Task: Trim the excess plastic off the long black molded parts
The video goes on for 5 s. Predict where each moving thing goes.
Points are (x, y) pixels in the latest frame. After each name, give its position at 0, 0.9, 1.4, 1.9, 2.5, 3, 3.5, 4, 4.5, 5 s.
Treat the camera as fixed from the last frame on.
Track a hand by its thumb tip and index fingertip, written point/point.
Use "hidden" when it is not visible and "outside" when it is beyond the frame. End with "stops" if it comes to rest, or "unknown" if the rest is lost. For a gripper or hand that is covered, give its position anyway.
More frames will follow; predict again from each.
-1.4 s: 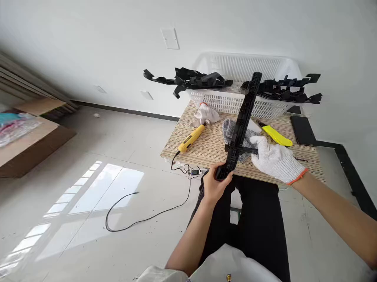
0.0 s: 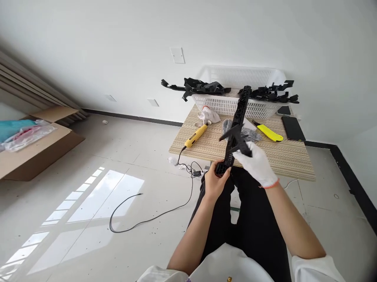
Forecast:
long black molded plastic part: (237, 128) (240, 133) (235, 134) (234, 136) (225, 132) (230, 135) (230, 138) (233, 138) (233, 144) (232, 145)
black caliper: (242, 143) (250, 133) (246, 136) (237, 139) (228, 143) (247, 117) (248, 119) (251, 122) (251, 125) (248, 130)
left hand: (229, 168)/(223, 162) (232, 175)/(224, 170) (226, 174)/(219, 170) (226, 174)/(218, 171) (224, 174)/(220, 167) (227, 178)/(223, 170) (228, 181)/(223, 174) (229, 183)/(225, 175) (229, 184)/(223, 178) (228, 185)/(222, 179)
right hand: (239, 148)/(244, 151) (258, 136)/(255, 123) (255, 137)/(255, 124) unknown

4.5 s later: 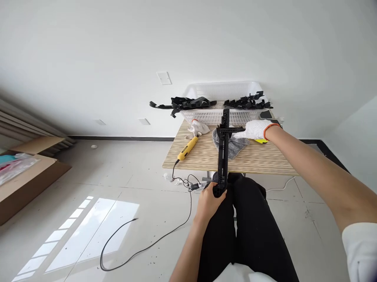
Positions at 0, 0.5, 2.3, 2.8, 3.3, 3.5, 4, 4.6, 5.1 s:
long black molded plastic part: (224, 150) (223, 152) (215, 155) (216, 153) (221, 151) (222, 151) (222, 151) stops
black caliper: (237, 130) (234, 135) hidden (234, 116) (236, 115) (237, 114) stops
left hand: (225, 190)/(219, 185) (224, 191)/(218, 186) (220, 193)/(215, 189) (219, 196)/(213, 189) (219, 196)/(214, 189) (219, 196)/(214, 189) stops
right hand: (231, 136)/(247, 137) (231, 144)/(245, 145) unknown

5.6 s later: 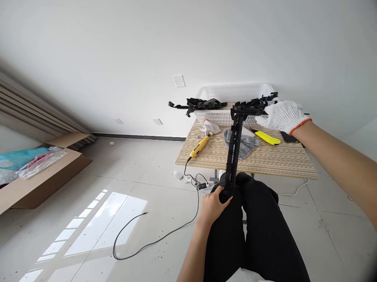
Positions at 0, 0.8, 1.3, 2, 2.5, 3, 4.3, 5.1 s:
long black molded plastic part: (234, 153) (235, 152) (234, 151) (229, 145) (231, 142) (230, 141) stops
black caliper: (254, 112) (254, 113) (253, 113) (246, 125) (245, 124) (245, 124) (243, 125) (245, 138)
left hand: (230, 196)/(225, 191) (230, 196)/(224, 191) (230, 194)/(224, 190) (230, 183)/(225, 181) (230, 180)/(226, 179) (231, 178)/(226, 176) (231, 177)/(225, 171) (230, 176)/(224, 171)
right hand: (256, 117)/(268, 116) (257, 119)/(267, 118) (257, 117)/(266, 119) (248, 126)/(260, 128) (244, 125)/(259, 126) (246, 126)/(259, 129) (243, 128)/(253, 129) (246, 139)/(251, 143)

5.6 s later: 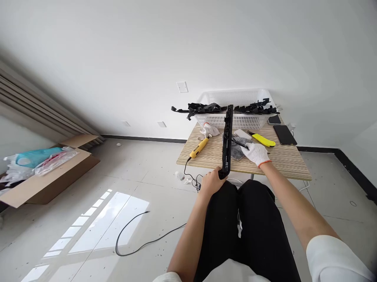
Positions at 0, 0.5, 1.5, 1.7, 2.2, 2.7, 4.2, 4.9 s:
long black molded plastic part: (227, 140) (224, 141) (227, 140) (228, 142) (229, 139) (227, 141) (231, 134) (229, 132)
black caliper: (242, 144) (235, 137) (237, 139) (238, 138) (240, 136) (244, 137) (246, 159) (245, 160)
left hand: (226, 177)/(221, 170) (226, 176)/(221, 172) (224, 177)/(221, 170) (224, 176)/(221, 171) (224, 176)/(221, 171) (222, 178)/(221, 171) (228, 169)/(222, 169) (229, 168)/(222, 169)
right hand: (241, 147)/(245, 152) (239, 139)/(239, 140) (241, 142)/(242, 138) (241, 140)/(244, 138) (241, 140)/(246, 138) (243, 140)/(249, 140) (250, 162)/(253, 162) (250, 163)/(253, 162)

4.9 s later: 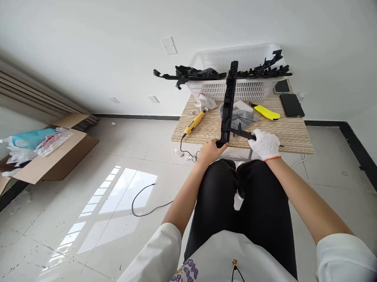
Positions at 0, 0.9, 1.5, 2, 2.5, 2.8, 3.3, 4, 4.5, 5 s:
black caliper: (245, 135) (246, 134) (245, 134) (245, 135) (244, 137) (244, 137) (244, 136) (246, 135) (245, 136) (246, 127)
right hand: (251, 138)/(254, 137) (251, 138)/(254, 136) (251, 138)/(254, 136) (251, 139)/(254, 136) (249, 138)/(253, 138) (249, 138)/(253, 139) (250, 139)/(253, 138) (251, 139)/(254, 138) (251, 139)/(254, 137) (247, 132)/(248, 129)

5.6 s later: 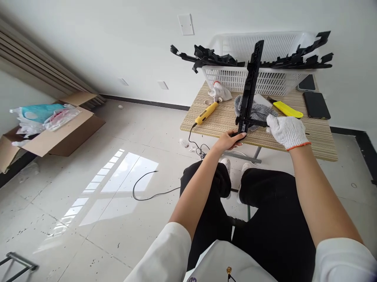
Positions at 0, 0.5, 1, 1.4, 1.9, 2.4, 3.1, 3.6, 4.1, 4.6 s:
long black molded plastic part: (250, 89) (248, 86) (248, 85) (247, 85) (246, 86) (243, 88) (251, 89) (238, 88) (252, 80) (253, 81)
left hand: (247, 132)/(241, 136) (247, 133)/(242, 135) (247, 132)/(242, 134) (247, 131)/(242, 135) (247, 132)/(242, 134) (248, 132)/(242, 134) (243, 133)/(237, 134) (243, 130)/(239, 130) (244, 127)/(242, 123) (245, 126)/(239, 122)
right hand: (268, 118)/(270, 129) (268, 112)/(273, 119) (269, 112)/(278, 119) (270, 113)/(278, 121) unknown

